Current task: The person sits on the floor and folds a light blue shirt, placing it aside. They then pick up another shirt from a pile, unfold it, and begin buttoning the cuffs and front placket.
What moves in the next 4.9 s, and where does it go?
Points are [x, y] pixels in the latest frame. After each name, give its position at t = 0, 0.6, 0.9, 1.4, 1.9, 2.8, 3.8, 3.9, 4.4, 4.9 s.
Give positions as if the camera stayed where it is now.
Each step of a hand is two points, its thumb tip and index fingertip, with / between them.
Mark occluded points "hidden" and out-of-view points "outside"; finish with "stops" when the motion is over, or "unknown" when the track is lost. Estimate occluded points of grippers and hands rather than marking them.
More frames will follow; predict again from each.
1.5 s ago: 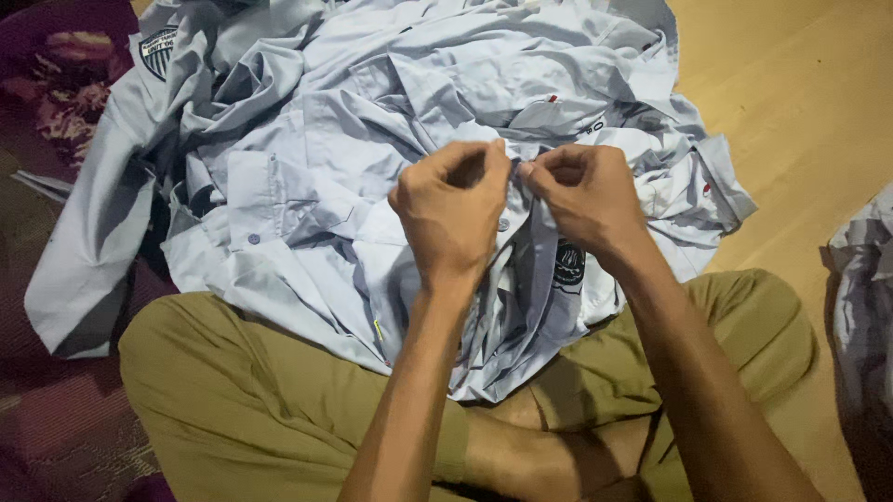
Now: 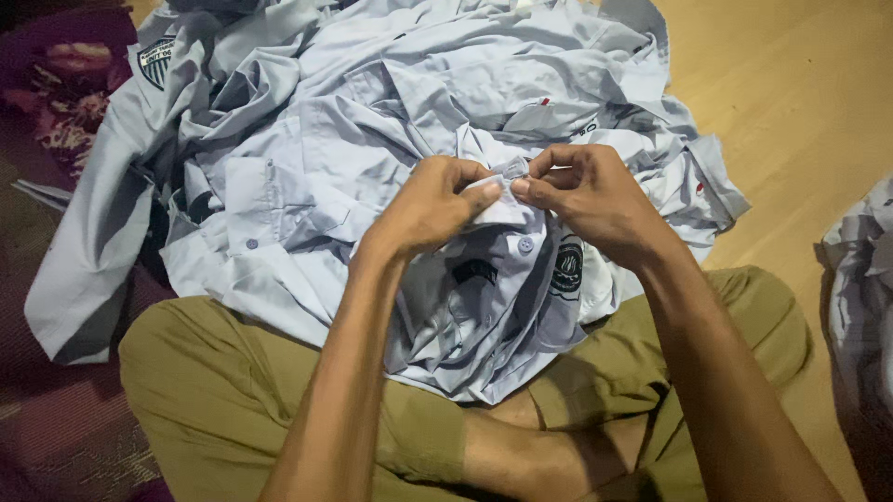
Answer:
left hand: [494, 189]/[498, 198] [523, 203]/[513, 200] [487, 189]/[477, 187] [505, 193]/[494, 204] [511, 194]/[495, 201] [508, 191]/[495, 190] [505, 210]/[500, 191] [506, 208]/[501, 191] [506, 214]/[506, 191] [498, 219]/[504, 195]
right hand: [518, 189]/[518, 186] [523, 185]/[523, 179] [540, 188]/[538, 171] [527, 178]/[530, 178] [529, 187]/[529, 177] [529, 196]/[526, 187] [520, 189]/[518, 182] [524, 190]/[519, 179] [536, 184]/[528, 177] [529, 192]/[527, 186]

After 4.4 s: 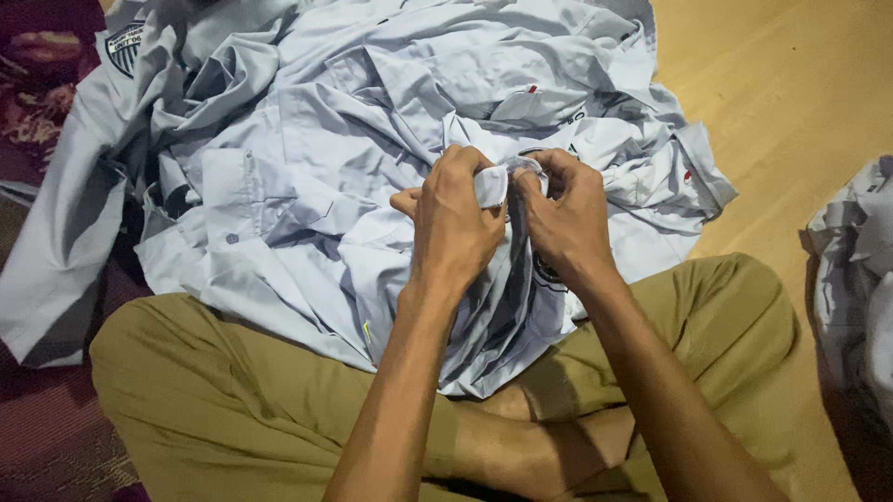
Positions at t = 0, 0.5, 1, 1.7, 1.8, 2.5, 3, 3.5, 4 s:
left hand: [493, 203]/[493, 179] [485, 209]/[491, 184] [482, 221]/[491, 189] [495, 205]/[485, 193] [487, 208]/[484, 194] [493, 204]/[493, 194] [495, 202]/[498, 192] [480, 207]/[488, 189] [481, 217]/[490, 191]
right hand: [524, 172]/[515, 165] [517, 181]/[514, 175] [513, 193]/[504, 184] [505, 190]/[487, 176] [504, 187]/[488, 174] [514, 182]/[512, 179] [521, 184]/[517, 179] [513, 184]/[514, 191] [518, 183]/[511, 195]

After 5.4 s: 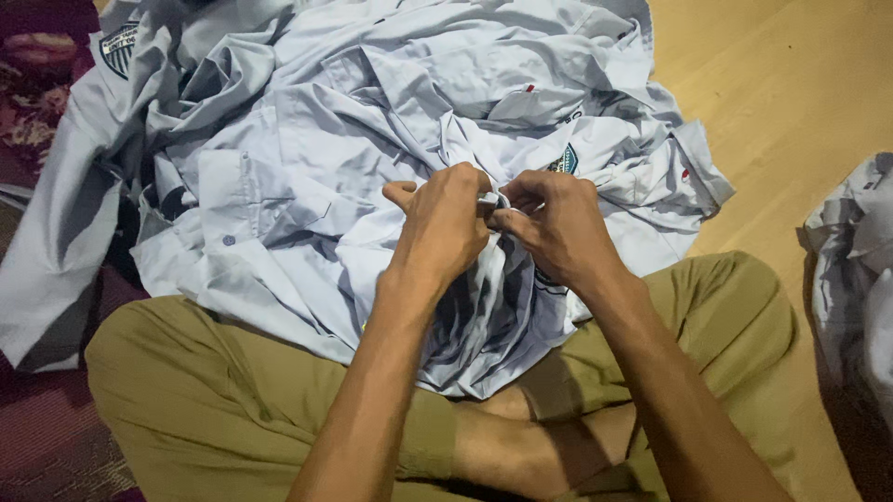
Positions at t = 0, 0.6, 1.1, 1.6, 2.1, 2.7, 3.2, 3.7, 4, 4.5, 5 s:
left hand: [474, 222]/[488, 212] [497, 213]/[516, 186] [492, 207]/[508, 171] [487, 225]/[506, 190] [492, 215]/[513, 189] [503, 211]/[509, 189] [499, 205]/[495, 180] [506, 204]/[506, 185] [500, 200]/[487, 186] [500, 212]/[497, 188] [511, 206]/[503, 179]
right hand: [499, 214]/[503, 202] [495, 203]/[509, 213] [503, 201]/[510, 203] [504, 203]/[512, 207] [515, 198]/[519, 200] [519, 190]/[516, 189] [512, 203]/[509, 182] [524, 203]/[507, 188] [518, 185]/[507, 183] [504, 196]/[501, 181] [505, 183]/[499, 168]

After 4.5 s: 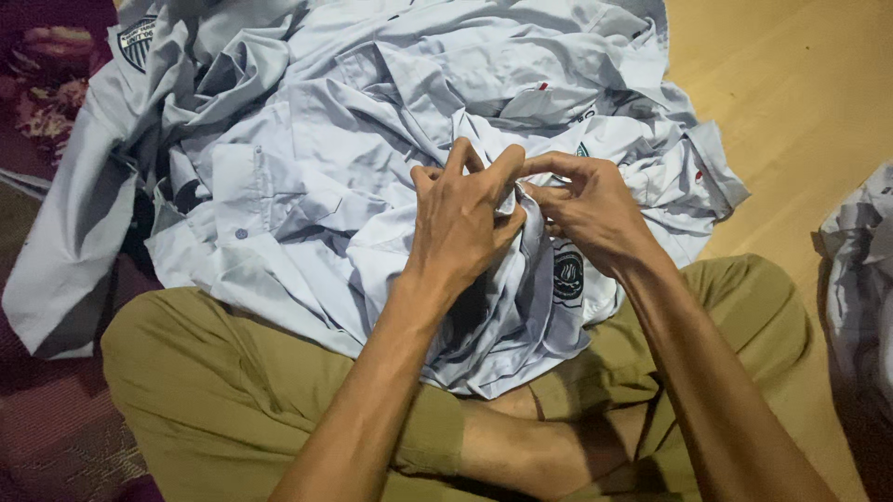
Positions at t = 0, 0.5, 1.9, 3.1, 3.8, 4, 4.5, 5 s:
left hand: [514, 209]/[512, 185] [524, 203]/[517, 176] [533, 182]/[500, 204] [506, 204]/[490, 203] [504, 205]/[497, 201] stops
right hand: [517, 194]/[515, 179] [519, 180]/[513, 166] [520, 184]/[538, 191] [520, 195]/[533, 198] [526, 194]/[528, 192] [523, 189]/[527, 179] [522, 193]/[524, 186] [520, 192]/[524, 187]

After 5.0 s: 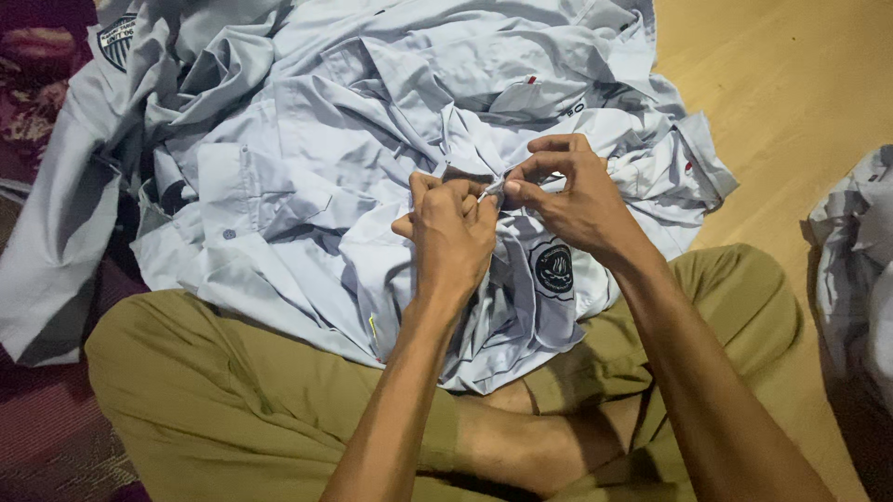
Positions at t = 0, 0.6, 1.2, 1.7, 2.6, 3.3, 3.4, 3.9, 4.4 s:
light blue uniform shirt: [484, 271] [482, 270] [481, 278] [480, 280] [476, 280] [475, 266] [474, 265] [470, 257] [470, 265]
left hand: [489, 203]/[487, 200] [484, 201]/[472, 221] [505, 225]/[501, 222] [463, 152]/[420, 201] [429, 203]/[411, 188] [399, 163]/[398, 161] [404, 161]/[398, 158] [438, 139]/[404, 154] [443, 200]/[417, 161]
right hand: [508, 187]/[512, 181] [501, 188]/[505, 187] [519, 163]/[518, 196] [497, 201]/[508, 199] [491, 239]/[492, 212] [549, 174]/[520, 162] [540, 169]/[522, 156] [542, 164]/[537, 124] [494, 221]/[489, 212]

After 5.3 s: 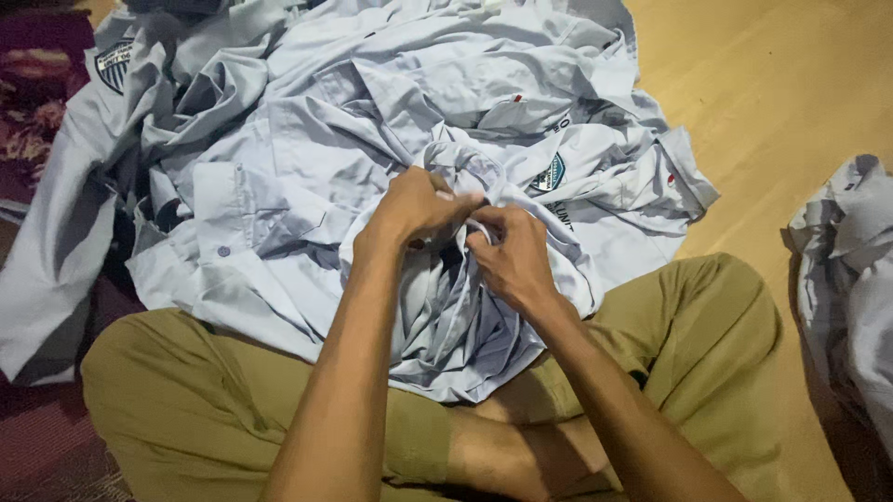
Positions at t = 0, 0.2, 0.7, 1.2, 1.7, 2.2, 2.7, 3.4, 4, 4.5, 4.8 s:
light blue uniform shirt: [463, 279] [464, 267] [451, 189] [454, 214] [455, 215] [451, 222] [448, 224] [437, 222] [443, 220] stops
left hand: [479, 207]/[457, 210] [457, 157]/[446, 167] outside/[413, 24] [446, 180]/[425, 164] [448, 197]/[430, 163] [443, 219]/[427, 184] [442, 185]/[423, 175] [427, 184]/[412, 186] [425, 62]/[405, 110] [410, 92]/[407, 80] [425, 96]/[432, 81]
right hand: [472, 237]/[462, 228] [485, 209]/[478, 196] [509, 176]/[506, 181] [493, 221]/[493, 216] [486, 182]/[492, 175] [467, 182]/[458, 174] [463, 166]/[471, 154] [450, 88]/[447, 93] [446, 145]/[454, 133] [505, 89]/[494, 83] [478, 74]/[489, 74]

